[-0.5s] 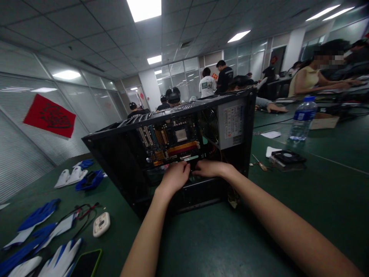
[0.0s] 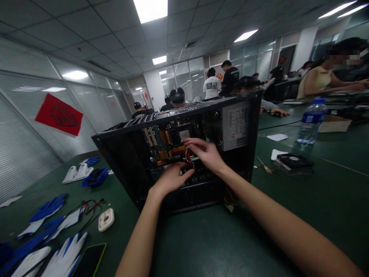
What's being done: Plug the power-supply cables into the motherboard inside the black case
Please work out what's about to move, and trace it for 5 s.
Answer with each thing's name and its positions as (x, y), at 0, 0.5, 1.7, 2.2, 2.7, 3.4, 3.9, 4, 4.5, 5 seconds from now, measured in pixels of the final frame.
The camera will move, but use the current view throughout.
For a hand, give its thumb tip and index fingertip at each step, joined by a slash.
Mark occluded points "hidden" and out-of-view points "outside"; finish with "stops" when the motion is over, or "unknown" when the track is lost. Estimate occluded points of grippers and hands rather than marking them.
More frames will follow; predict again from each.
multicolored power cable with black 24-pin connector: (189, 156) (174, 156) (195, 142) (185, 147) (189, 150) (188, 152) (190, 149) (189, 150) (186, 149) (186, 148)
left hand: (194, 171)/(192, 171) (167, 159)/(171, 157) (190, 164)/(190, 159) (186, 160)/(183, 140) (182, 154)/(188, 143) (181, 152)/(187, 146) (177, 149)/(180, 146) (177, 149)/(181, 146) (178, 148)/(183, 143) (176, 146)/(179, 138)
right hand: (190, 145)/(185, 145) (185, 152)/(178, 151) (198, 147)/(208, 159) (187, 155)/(191, 164) (182, 163)/(184, 164) (185, 163)/(185, 164) (186, 161)/(186, 162) (186, 161)/(185, 162) (182, 161)/(182, 160) (182, 160)/(181, 160)

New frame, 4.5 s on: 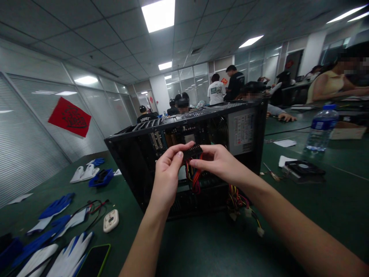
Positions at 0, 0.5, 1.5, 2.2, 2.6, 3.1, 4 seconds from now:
left hand: (186, 152)/(190, 147) (183, 149)/(186, 141) (190, 149)/(192, 151) (188, 149)/(187, 148) (188, 149)/(186, 148) (187, 150)/(187, 151) (188, 148)/(191, 164)
right hand: (188, 164)/(189, 164) (189, 163)/(188, 163) (193, 162)/(191, 157) (193, 150)/(190, 154) (190, 151)/(189, 157) (188, 155)/(189, 158) (192, 155)/(194, 157)

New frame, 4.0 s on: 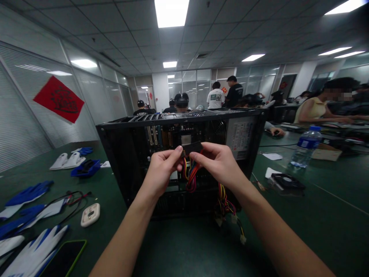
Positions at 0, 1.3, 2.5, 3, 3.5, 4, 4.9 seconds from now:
multicolored power cable with black 24-pin connector: (192, 149) (196, 152) (198, 148) (199, 149) (199, 152) stops
left hand: (185, 147)/(186, 163) (187, 148)/(188, 162) (191, 152)/(196, 149) (195, 156)/(195, 145) (196, 161)/(196, 145) (196, 168)/(193, 142) (197, 167)/(193, 139)
right hand: (189, 154)/(190, 158) (191, 158)/(191, 158) (195, 150)/(192, 154) (194, 153)/(194, 157) (195, 157)/(194, 160) (196, 163)/(196, 170) (196, 164)/(195, 173)

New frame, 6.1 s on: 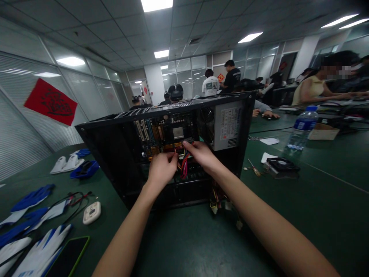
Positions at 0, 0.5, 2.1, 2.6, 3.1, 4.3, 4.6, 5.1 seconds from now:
multicolored power cable with black 24-pin connector: (186, 145) (183, 161) (181, 165) (181, 164) (181, 160) (182, 158) (183, 160) (184, 162)
left hand: (176, 155)/(180, 161) (178, 166)/(176, 171) (178, 162)/(177, 166) (178, 162)/(176, 165) (176, 162)/(175, 165) (181, 162)/(180, 166) (182, 163)/(180, 168) (183, 166)/(181, 170)
right hand: (183, 142)/(183, 153) (181, 158)/(187, 163) (183, 157)/(182, 162) (181, 157)/(178, 160) (183, 153)/(184, 165) (183, 168)/(182, 170) (184, 168)/(183, 171) (185, 171)/(186, 174)

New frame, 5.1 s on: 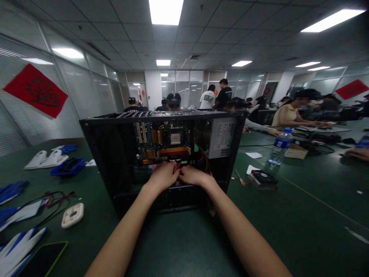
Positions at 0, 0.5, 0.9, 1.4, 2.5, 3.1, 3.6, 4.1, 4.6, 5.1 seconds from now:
multicolored power cable with black 24-pin connector: (178, 167) (178, 166) (177, 166) (185, 166) (176, 155) (174, 158) (171, 180) (180, 168) (182, 155) (183, 147)
left hand: (178, 170)/(175, 174) (176, 171)/(176, 174) (174, 168)/(173, 173) (182, 174)/(183, 176) (171, 161)/(169, 168) (164, 180)/(164, 184) (170, 186)/(172, 188) (179, 169)/(178, 148) (182, 162)/(177, 154) (175, 147)/(167, 143)
right hand: (179, 176)/(179, 179) (178, 181)/(177, 181) (177, 178)/(176, 179) (180, 179)/(175, 180) (183, 147)/(178, 151) (176, 150)/(171, 153) (164, 188)/(171, 188) (188, 177)/(190, 183) (180, 168)/(186, 173) (187, 155)/(192, 167)

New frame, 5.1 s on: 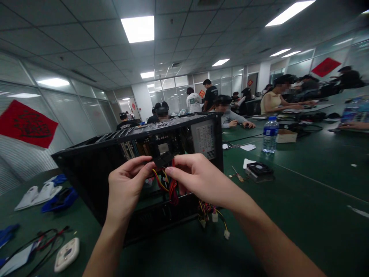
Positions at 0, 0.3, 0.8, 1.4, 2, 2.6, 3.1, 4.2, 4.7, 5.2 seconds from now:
multicolored power cable with black 24-pin connector: (163, 162) (166, 163) (168, 163) (171, 160) (173, 161) (172, 161) (170, 158) (171, 157) (172, 157) (175, 159)
left hand: (155, 164)/(150, 159) (158, 165)/(155, 161) (160, 168)/(162, 158) (167, 172)/(165, 155) (170, 172)/(167, 159) (167, 172)/(165, 156) (164, 169)/(164, 154) (170, 175)/(161, 148) (170, 177)/(162, 150) unknown
right hand: (166, 171)/(173, 182) (164, 176)/(168, 183) (163, 170)/(171, 175) (167, 172)/(172, 174) (168, 169)/(173, 174) (166, 170)/(167, 173) (162, 164)/(161, 166) (164, 163)/(166, 166) (163, 163)/(165, 167) (164, 166)/(171, 171)

